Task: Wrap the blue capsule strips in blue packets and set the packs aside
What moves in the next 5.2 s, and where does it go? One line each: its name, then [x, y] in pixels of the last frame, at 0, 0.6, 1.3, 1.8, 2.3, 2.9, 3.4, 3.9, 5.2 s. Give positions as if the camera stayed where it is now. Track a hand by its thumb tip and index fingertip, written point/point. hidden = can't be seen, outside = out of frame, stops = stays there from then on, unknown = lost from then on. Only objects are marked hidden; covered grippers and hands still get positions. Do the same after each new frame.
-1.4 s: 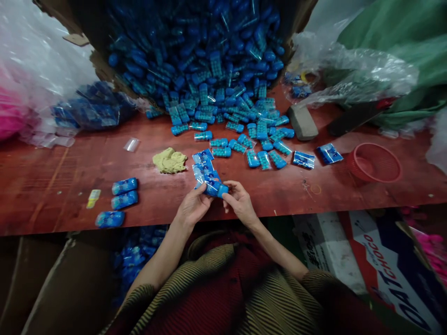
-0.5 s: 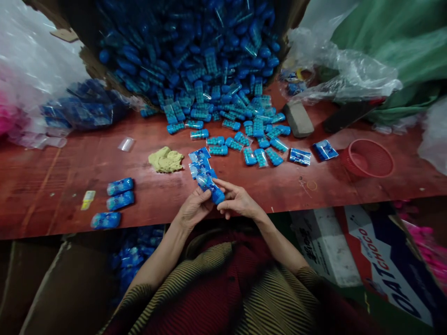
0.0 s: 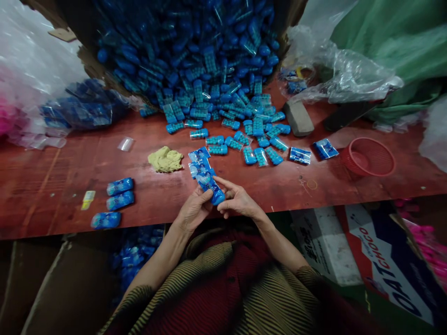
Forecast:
blue wrapped capsule pack: [212, 190] [211, 188] [212, 190] [207, 187] [205, 192] [151, 188] [139, 188] stops
blue printed packet sleeve: hidden hidden hidden hidden hidden [204, 180] [201, 170] [199, 176] [205, 184]
left hand: [215, 189]/[215, 184] [216, 190]/[217, 184] [216, 193]/[220, 190] [215, 191]/[216, 190] [211, 197]/[214, 189] [139, 192]/[156, 186] [192, 183]/[191, 182] [201, 178]/[198, 180] [204, 182]/[204, 186]
right hand: [216, 208]/[210, 177] [216, 206]/[209, 178] [216, 205]/[209, 179] [214, 199]/[210, 183] [211, 205]/[210, 184] [211, 188]/[208, 180] [208, 175]/[208, 173] [204, 181]/[204, 174] [224, 166]/[228, 169]

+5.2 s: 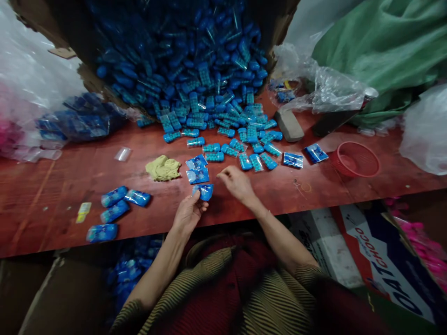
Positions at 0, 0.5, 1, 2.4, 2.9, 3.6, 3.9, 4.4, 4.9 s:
blue printed packet sleeve: [203, 192] [201, 195] [204, 195] [206, 197] [210, 198] [204, 193] [204, 193] [203, 193] [205, 197]
blue capsule strip: [244, 161] [233, 169] [234, 173] [234, 173] [234, 173] [231, 173] [226, 183] [218, 193] [218, 198]
left hand: [203, 189]/[202, 193] [199, 192]/[199, 198] [200, 192]/[203, 197] [202, 194]/[202, 198] [207, 195]/[209, 200] [199, 190]/[202, 199] [198, 191]/[202, 198] stops
right hand: [221, 173]/[225, 175] [233, 177]/[233, 170] [213, 193]/[202, 187] [213, 198]/[207, 188] [216, 195]/[214, 202] [231, 179]/[227, 171] [226, 189]/[221, 178] [223, 200]/[215, 193] [220, 203]/[214, 196]

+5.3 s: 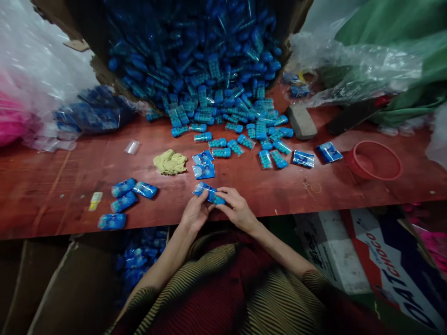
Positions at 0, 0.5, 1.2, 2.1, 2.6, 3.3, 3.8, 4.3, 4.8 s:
blue printed packet sleeve: [207, 193] [211, 193] [216, 192] [216, 195] [215, 194] [216, 194] [214, 193] stops
left hand: [209, 189]/[208, 191] [212, 193]/[217, 187] [221, 194]/[227, 188] [223, 195]/[224, 190] [223, 195]/[225, 190] [225, 194]/[228, 193] [220, 191]/[224, 191] [217, 190]/[225, 195] [205, 187]/[203, 191]
right hand: [218, 204]/[212, 196] [221, 213]/[216, 180] [224, 205]/[217, 179] [227, 204]/[218, 181] [226, 202]/[217, 180] [228, 197]/[219, 185] [225, 192]/[216, 182] [222, 195]/[217, 184] [221, 195]/[218, 183]

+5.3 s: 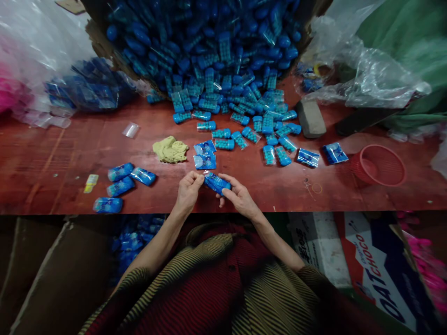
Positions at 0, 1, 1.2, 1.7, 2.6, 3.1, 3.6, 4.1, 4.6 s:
blue capsule strip: [223, 187] [225, 188] [225, 188] [225, 184] [227, 177] [229, 182] [228, 184] [223, 187] [221, 188]
left hand: [205, 175]/[202, 183] [209, 176]/[204, 181] [208, 173]/[201, 180] [211, 173]/[205, 178] [215, 174]/[208, 177] [214, 175]/[209, 179] [215, 174]/[213, 178] [217, 178]/[215, 180] [218, 177]/[217, 179]
right hand: [222, 189]/[217, 174] [224, 191]/[221, 178] [225, 190]/[222, 180] [225, 185]/[223, 178] [229, 185]/[231, 174] [227, 186]/[229, 176] [224, 189]/[227, 179] [225, 187]/[225, 179] [222, 191]/[225, 174]

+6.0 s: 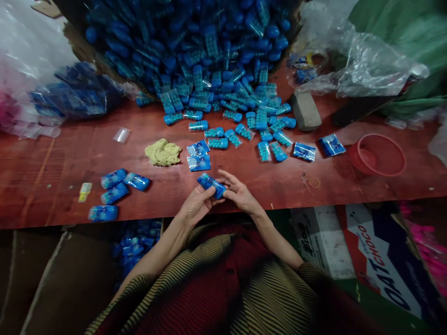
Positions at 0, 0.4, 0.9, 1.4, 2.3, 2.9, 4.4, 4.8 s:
blue printed packet sleeve: [211, 186] [210, 184] [210, 184] [207, 182] [216, 186] [212, 190] [199, 193] [200, 188]
left hand: [218, 186]/[220, 181] [218, 185]/[220, 178] [218, 183]/[221, 179] [217, 180]/[220, 178] [216, 182]/[213, 178] [213, 190]/[210, 183] [207, 197]/[201, 183] [204, 195]/[197, 184]
right hand: [222, 192]/[217, 171] [222, 190]/[218, 172] [222, 188]/[218, 171] [215, 197]/[214, 175] [221, 186]/[221, 187] [217, 192]/[215, 184] [207, 195]/[209, 200] [207, 192]/[210, 199]

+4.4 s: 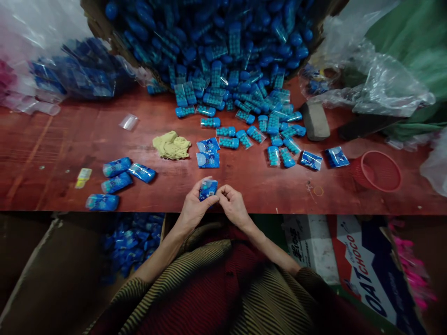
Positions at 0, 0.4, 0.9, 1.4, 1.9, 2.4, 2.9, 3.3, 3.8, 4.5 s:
blue printed packet sleeve: [208, 190] [210, 185] [212, 187] [213, 189] [214, 191] [214, 184] [222, 197] [217, 191] [218, 194] [217, 199]
left hand: [217, 195]/[211, 180] [214, 193]/[206, 181] [217, 191]/[211, 185] [214, 189]/[209, 190] [212, 192]/[208, 192] [211, 190]/[208, 195] [216, 195]/[209, 199] [218, 196]/[215, 184] [222, 198]/[217, 192] [220, 192]/[215, 191]
right hand: [216, 193]/[218, 199] [216, 190]/[218, 197] [218, 185]/[219, 189] [216, 188]/[221, 191] [219, 192]/[213, 189] [221, 189]/[214, 185] [226, 199]/[220, 180] [221, 196]/[222, 174] [219, 194]/[222, 192] [221, 188]/[223, 195]

